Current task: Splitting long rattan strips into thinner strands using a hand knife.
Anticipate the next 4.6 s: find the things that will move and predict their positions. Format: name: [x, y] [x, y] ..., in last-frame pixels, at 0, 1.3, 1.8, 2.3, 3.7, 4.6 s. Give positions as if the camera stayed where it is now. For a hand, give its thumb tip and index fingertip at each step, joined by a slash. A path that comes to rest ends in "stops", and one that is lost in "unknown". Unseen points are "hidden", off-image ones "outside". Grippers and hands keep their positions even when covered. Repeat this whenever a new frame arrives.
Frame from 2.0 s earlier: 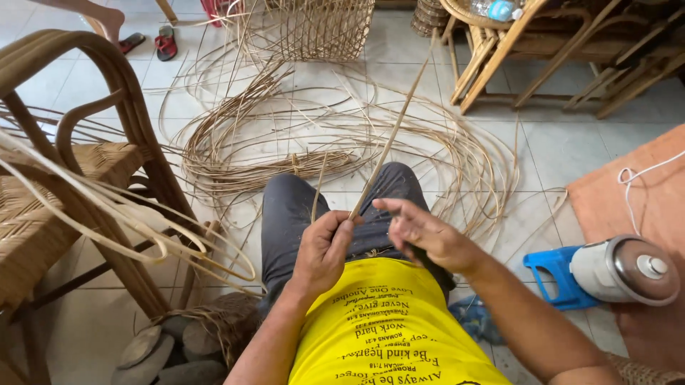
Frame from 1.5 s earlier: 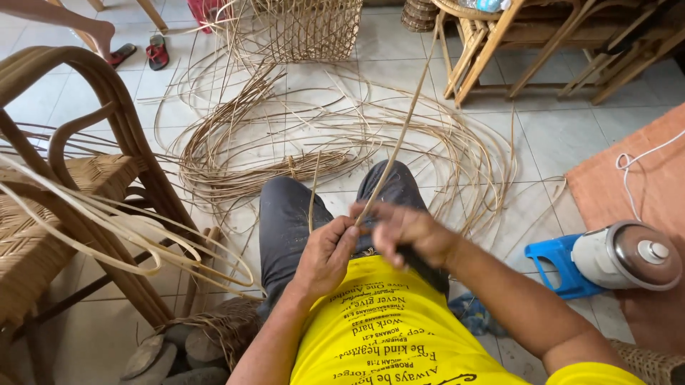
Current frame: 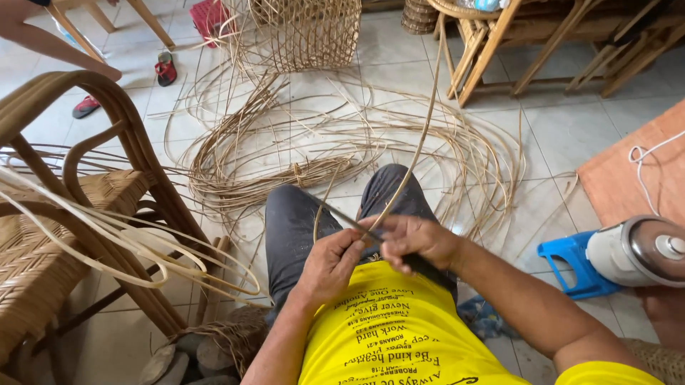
long rattan strip: [415, 155] [423, 147] [397, 163] [422, 152] [416, 167] [408, 162]
black-handled knife: [372, 236] [450, 159] [432, 217] [441, 164] [406, 250] [417, 212]
left hand: [360, 243]/[371, 250] [346, 229]/[357, 232] [359, 239]/[373, 245] [348, 247]/[359, 255] [367, 241]/[375, 235] [357, 250]/[365, 247]
right hand: [389, 241]/[361, 220] [455, 134]/[441, 153] [417, 189]/[391, 167] [449, 168]/[419, 137] [399, 240]/[374, 209] [411, 202]/[391, 164]

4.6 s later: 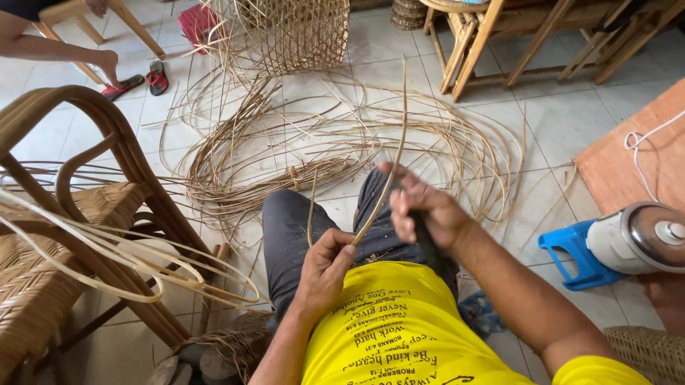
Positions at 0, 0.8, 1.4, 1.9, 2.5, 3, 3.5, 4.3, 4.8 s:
long rattan strip: [398, 158] [420, 151] [411, 155] [411, 157] [414, 156] [407, 146] [412, 160] [403, 161] [418, 160]
black-handled knife: [410, 209] [403, 237] [394, 245] [409, 230] [376, 231] [393, 194] [431, 195] [388, 200] [372, 235]
left hand: [351, 249]/[360, 246] [359, 242]/[366, 245] [351, 242]/[353, 254] [347, 250]/[344, 265] [361, 226]/[376, 228] [355, 242]/[367, 235] [342, 242]/[348, 238] [361, 233]/[360, 214] [361, 230]/[374, 238]
right hand: [403, 199]/[382, 161] [397, 232]/[375, 201] [386, 238]/[362, 211] [395, 221]/[373, 194] [382, 241]/[364, 214] [400, 200]/[383, 173] [426, 177]/[410, 153] [390, 207]/[385, 199] [382, 239]/[366, 218]

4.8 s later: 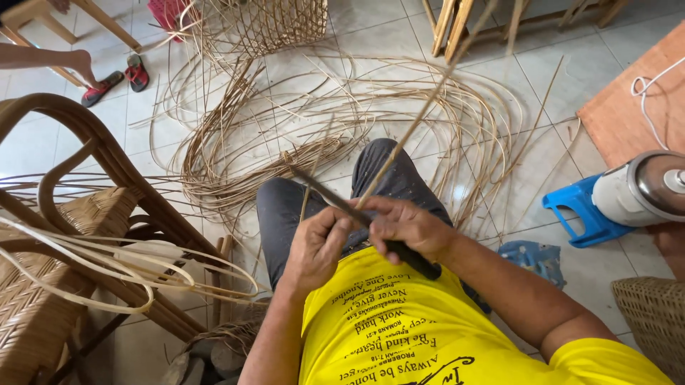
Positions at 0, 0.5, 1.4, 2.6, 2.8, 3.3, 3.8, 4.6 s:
long rattan strip: [405, 139] [398, 125] [396, 132] [399, 133] [401, 132] [392, 127] [389, 136] [390, 137]
black-handled knife: [364, 221] [372, 193] [357, 206] [353, 215] [348, 208] [362, 213] [357, 222] [419, 154]
left hand: [350, 219]/[365, 226] [342, 229]/[358, 230] [354, 219]/[363, 215] [347, 221]/[355, 229] [343, 219]/[349, 226] [337, 220]/[348, 214] [353, 224]/[365, 230] [336, 229]/[345, 224]
right hand: [374, 225]/[356, 204] [380, 196]/[361, 175] [372, 214]/[351, 179] [367, 222]/[344, 190] [365, 219]/[344, 191] [371, 226]/[349, 189] [366, 231]/[344, 195] [420, 158]/[408, 131]

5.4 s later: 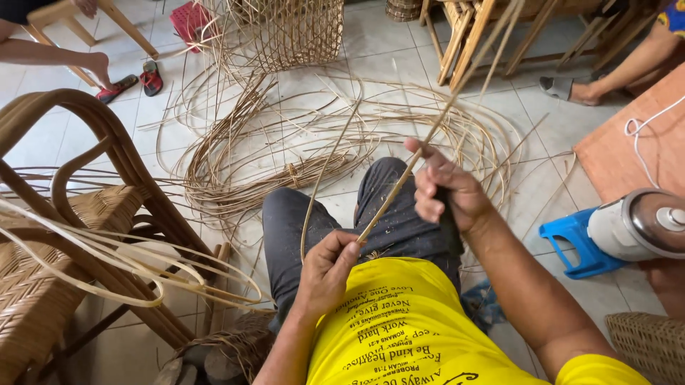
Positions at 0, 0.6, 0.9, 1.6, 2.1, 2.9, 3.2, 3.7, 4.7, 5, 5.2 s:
long rattan strip: [424, 144] [428, 163] [430, 153] [430, 156] [428, 146] [456, 133] [449, 181] [456, 180] [458, 189] stops
black-handled knife: [441, 192] [382, 240] [426, 227] [445, 207] [453, 175] [449, 177] [406, 199] [390, 216] stops
left hand: [356, 244]/[366, 245] [366, 243]/[373, 241] [369, 243]/[371, 240] [351, 247]/[360, 247] [344, 250]/[350, 251] [359, 235]/[363, 231] [324, 218]/[325, 214] [328, 231]/[324, 228] stops
right hand: [432, 171]/[411, 142] [392, 244]/[365, 223] [412, 207]/[387, 184] [438, 185]/[413, 156] [447, 156]/[428, 127] [450, 165]/[432, 152] [403, 190]/[392, 188] [392, 202]/[379, 209] stops

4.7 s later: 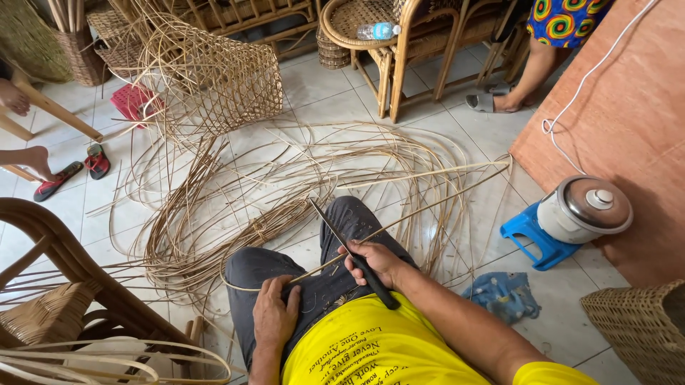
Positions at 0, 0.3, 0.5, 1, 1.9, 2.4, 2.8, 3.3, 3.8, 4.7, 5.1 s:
long rattan strip: [407, 217] [406, 217] [405, 218] [404, 218] [404, 218] [405, 219] [405, 219] [405, 217] [405, 218] [403, 217] [393, 216]
left hand: [297, 290]/[289, 280] [296, 290]/[289, 280] [296, 289]/[289, 280] [296, 290]/[289, 280] [297, 290]/[289, 280] [297, 290]/[291, 281] [297, 291]/[290, 281] [298, 290]/[291, 280] [297, 291]/[291, 282] [296, 291]/[290, 282] [299, 291]/[287, 296]

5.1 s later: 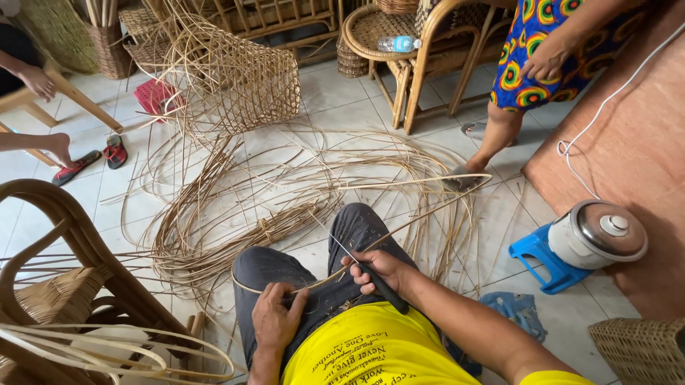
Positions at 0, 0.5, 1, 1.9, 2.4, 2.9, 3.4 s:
long rattan strip: [405, 226] [355, 231] [357, 227] [361, 227] [365, 227] stops
black-handled knife: [361, 266] [350, 281] [338, 279] [347, 287] stops
left hand: [305, 291]/[294, 295] [286, 281]/[274, 302] [282, 285]/[269, 297] stops
right hand: [354, 251]/[346, 262] [339, 266]/[325, 272] [340, 274]/[324, 268] stops

